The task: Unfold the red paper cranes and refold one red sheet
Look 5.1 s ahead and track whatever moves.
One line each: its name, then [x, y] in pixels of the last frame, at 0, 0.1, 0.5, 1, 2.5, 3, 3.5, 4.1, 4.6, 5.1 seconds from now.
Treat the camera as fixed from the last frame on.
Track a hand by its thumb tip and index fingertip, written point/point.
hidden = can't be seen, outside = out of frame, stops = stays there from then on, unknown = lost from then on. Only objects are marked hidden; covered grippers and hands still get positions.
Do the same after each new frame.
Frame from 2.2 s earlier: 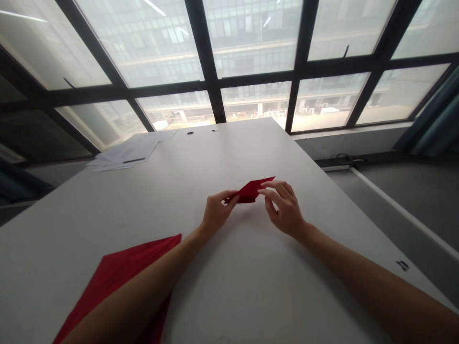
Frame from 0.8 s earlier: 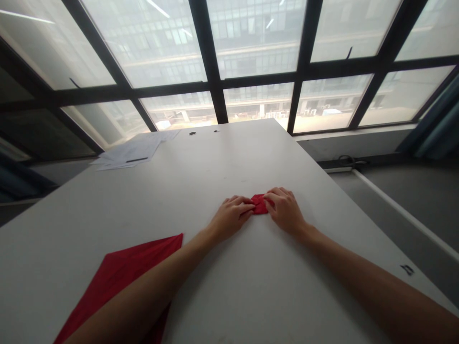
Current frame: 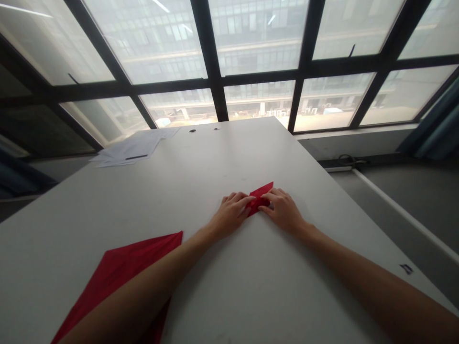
folded red origami paper: [257, 200] [257, 200] [255, 199] [254, 201] [253, 200] [255, 202] [254, 203] [254, 204] [254, 209] [253, 210]
left hand: [250, 207]/[257, 201] [250, 207]/[256, 200] [245, 203]/[249, 194] [240, 202]/[249, 193] [240, 196]/[243, 194] [240, 199]/[244, 196] [239, 198]/[245, 197] [244, 199]/[250, 187] [250, 207]/[255, 192] [252, 207]/[259, 200]
right hand: [261, 207]/[261, 202] [262, 206]/[262, 203] [259, 203]/[266, 208] [256, 214]/[262, 207] [266, 200]/[265, 207] [268, 194]/[263, 194] [269, 195]/[266, 201] [265, 198]/[256, 192] [260, 207]/[253, 203] [260, 205]/[254, 205]

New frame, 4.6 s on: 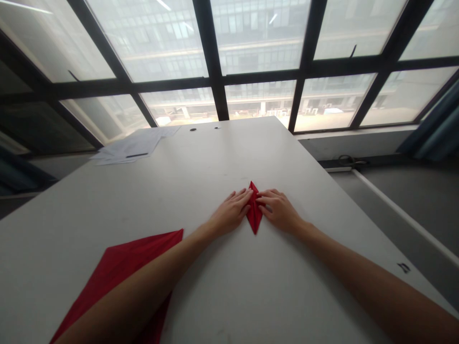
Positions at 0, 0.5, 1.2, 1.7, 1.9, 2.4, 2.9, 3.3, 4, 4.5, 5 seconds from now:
folded red origami paper: [254, 207] [253, 208] [255, 205] [256, 205] [257, 203] [259, 201] [258, 203] [258, 199] [261, 196] [258, 199] [262, 198]
left hand: [250, 205]/[255, 191] [252, 206]/[259, 199] [255, 213]/[259, 203] [253, 207]/[261, 197] [253, 209]/[259, 196] [252, 209]/[259, 197] [259, 214]/[263, 196] [261, 219]/[255, 197] [257, 208]/[255, 189] [258, 214]/[257, 195] [258, 215]/[256, 196]
right hand: [260, 205]/[253, 202] [260, 204]/[254, 204] [263, 200]/[265, 187] [259, 206]/[257, 191] [261, 204]/[261, 190] [272, 195]/[271, 182] [261, 205]/[257, 191] [267, 201]/[266, 186] [270, 199]/[270, 186] [259, 205]/[256, 192] [281, 191]/[283, 180]

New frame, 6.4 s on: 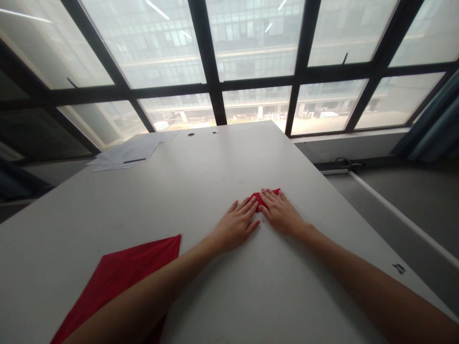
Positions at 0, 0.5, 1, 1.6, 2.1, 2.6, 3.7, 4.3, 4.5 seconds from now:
right hand: [260, 207]/[259, 194] [273, 196]/[279, 185] [259, 208]/[254, 195] [268, 199]/[273, 188] [266, 199]/[261, 185] [258, 206]/[256, 195] [264, 208]/[255, 197] [262, 208]/[257, 209] [263, 203]/[259, 204]

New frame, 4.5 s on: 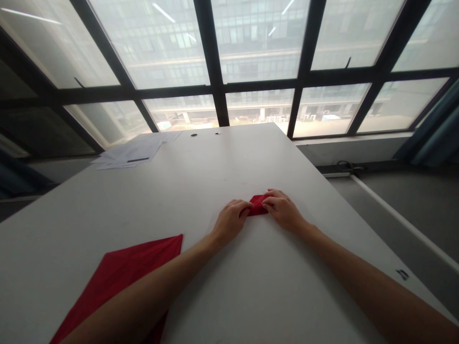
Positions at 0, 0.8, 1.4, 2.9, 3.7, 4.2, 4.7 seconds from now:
folded red origami paper: [258, 204] [258, 203] [264, 200] [253, 212] [252, 210] [254, 209] [258, 208]
left hand: [249, 209]/[256, 209] [243, 208]/[254, 199] [250, 219]/[239, 203] [252, 210]/[258, 209] [252, 215]/[259, 204] [256, 216]/[264, 208] [257, 220]/[263, 214]
right hand: [265, 204]/[261, 205] [254, 219]/[252, 200] [257, 212]/[258, 196] [266, 207]/[259, 207] [262, 210]/[253, 204] [261, 207]/[253, 202] [263, 199]/[265, 187]

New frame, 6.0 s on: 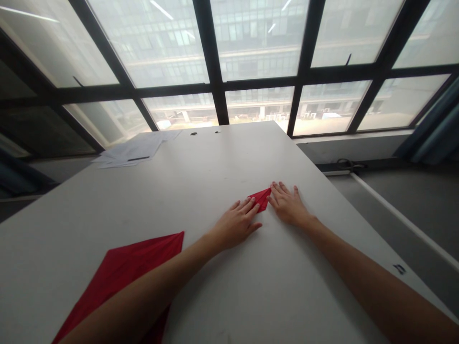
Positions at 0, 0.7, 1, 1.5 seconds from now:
left hand: [261, 225]/[263, 206] [263, 234]/[258, 208] [256, 220]/[246, 204] [261, 223]/[263, 203]
right hand: [268, 197]/[269, 185] [263, 203]/[261, 190] [263, 203]/[261, 190] [268, 198]/[268, 186]

